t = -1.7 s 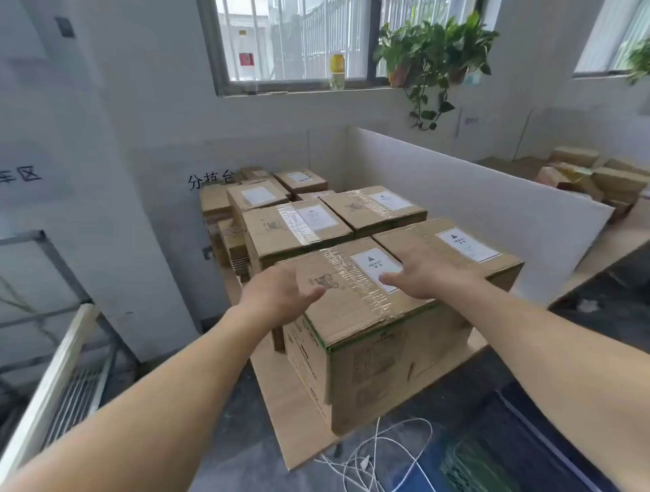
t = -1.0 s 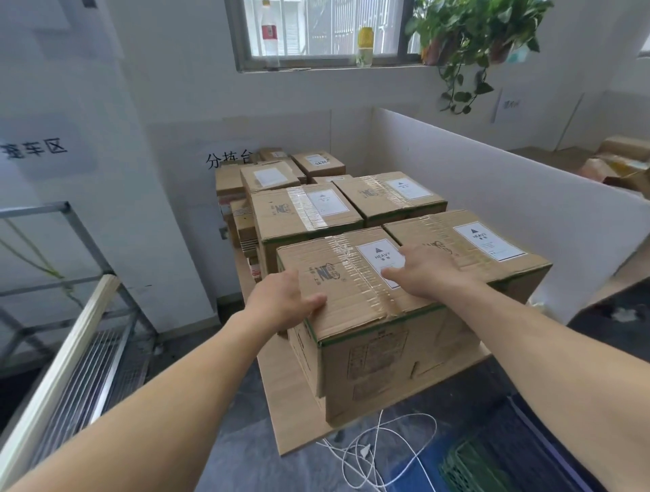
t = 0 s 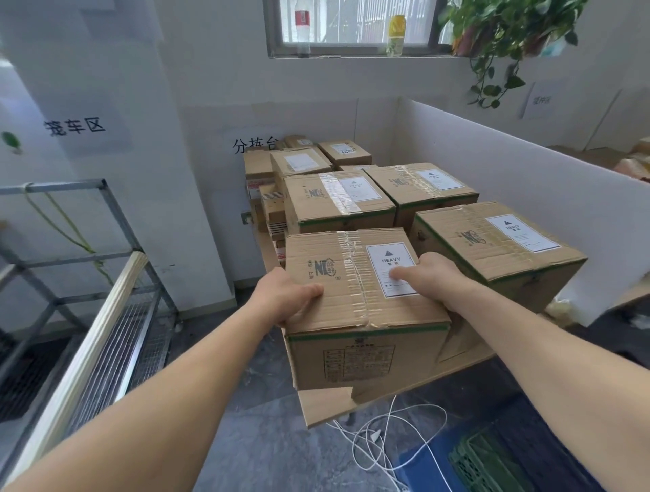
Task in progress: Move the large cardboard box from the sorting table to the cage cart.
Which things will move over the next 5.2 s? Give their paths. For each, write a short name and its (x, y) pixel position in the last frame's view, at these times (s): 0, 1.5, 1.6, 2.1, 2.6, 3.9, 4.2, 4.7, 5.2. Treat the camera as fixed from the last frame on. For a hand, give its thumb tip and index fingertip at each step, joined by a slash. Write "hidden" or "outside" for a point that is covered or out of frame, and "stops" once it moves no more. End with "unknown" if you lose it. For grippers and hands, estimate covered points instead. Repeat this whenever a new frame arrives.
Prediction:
large cardboard box with HEAVY label: (359, 296) outside outside outside outside outside outside outside outside
left hand: (322, 281)/(304, 280) outside outside outside outside outside outside outside outside
right hand: (389, 269)/(407, 273) outside outside outside outside outside outside outside outside

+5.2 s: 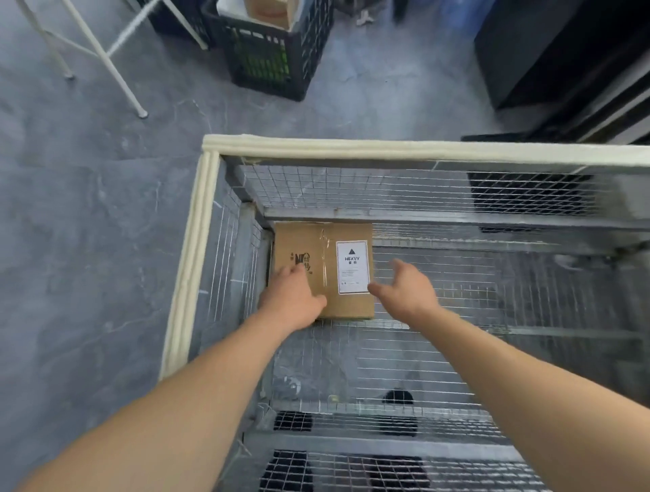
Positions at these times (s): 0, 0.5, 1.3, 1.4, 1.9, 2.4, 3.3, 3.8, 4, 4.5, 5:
left hand: (321, 297)/(298, 261) (493, 410)/(459, 262) unknown
right hand: (369, 283)/(390, 269) (621, 439)/outside unknown

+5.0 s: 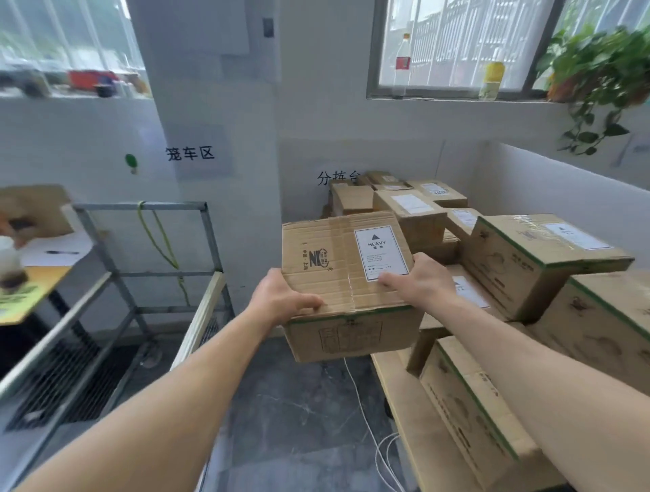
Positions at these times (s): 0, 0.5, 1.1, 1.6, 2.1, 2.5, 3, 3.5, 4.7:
large cardboard box with HEAVY label: (347, 279) (191, 288) (56, 329) (37, 386) (52, 438) (86, 458) (96, 482) outside outside
left hand: (325, 303)/(297, 280) (142, 318)/(96, 306) (25, 340)/outside (13, 388)/outside (13, 445)/outside (48, 466)/outside (68, 489)/outside outside (29, 480)/outside
right hand: (378, 273)/(404, 269) (199, 285)/(231, 272) (76, 301)/(92, 284) (51, 346)/(64, 324) (52, 395)/(59, 372) (75, 415)/(72, 396) (86, 438)/(83, 421) (95, 456)/(89, 442) (58, 438)/(59, 428)

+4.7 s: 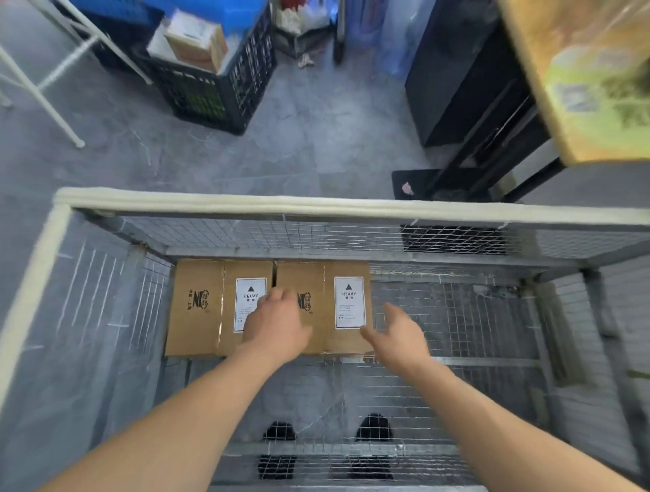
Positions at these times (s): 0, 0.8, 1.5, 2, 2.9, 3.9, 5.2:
left hand: (307, 324)/(291, 295) outside unknown
right hand: (363, 325)/(381, 304) outside unknown

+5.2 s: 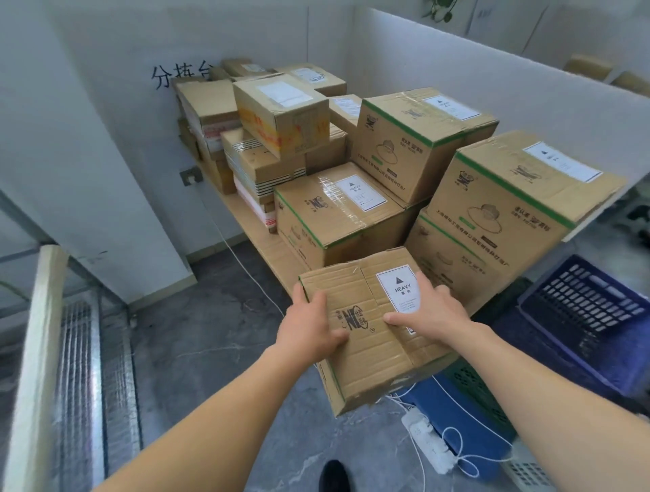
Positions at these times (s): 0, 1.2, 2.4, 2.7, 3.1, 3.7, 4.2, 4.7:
large cardboard box with HEAVY label: (374, 325) (90, 340) outside outside outside (27, 441) (31, 456) (25, 459)
left hand: (347, 330)/(326, 302) outside outside outside outside outside outside outside
right hand: (381, 317)/(413, 274) (22, 350)/(39, 316) outside outside outside outside outside outside

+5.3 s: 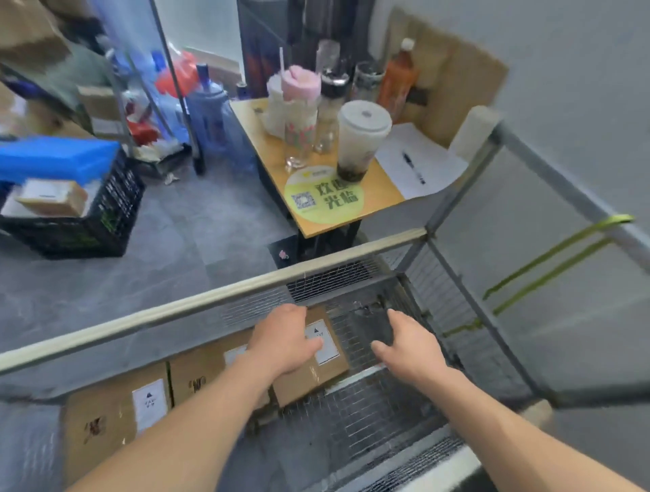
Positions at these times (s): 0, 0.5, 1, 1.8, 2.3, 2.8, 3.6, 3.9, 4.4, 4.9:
left hand: (321, 335)/(304, 310) (534, 343)/(479, 285) outside unknown
right hand: (374, 338)/(389, 312) (601, 379)/(624, 341) outside unknown

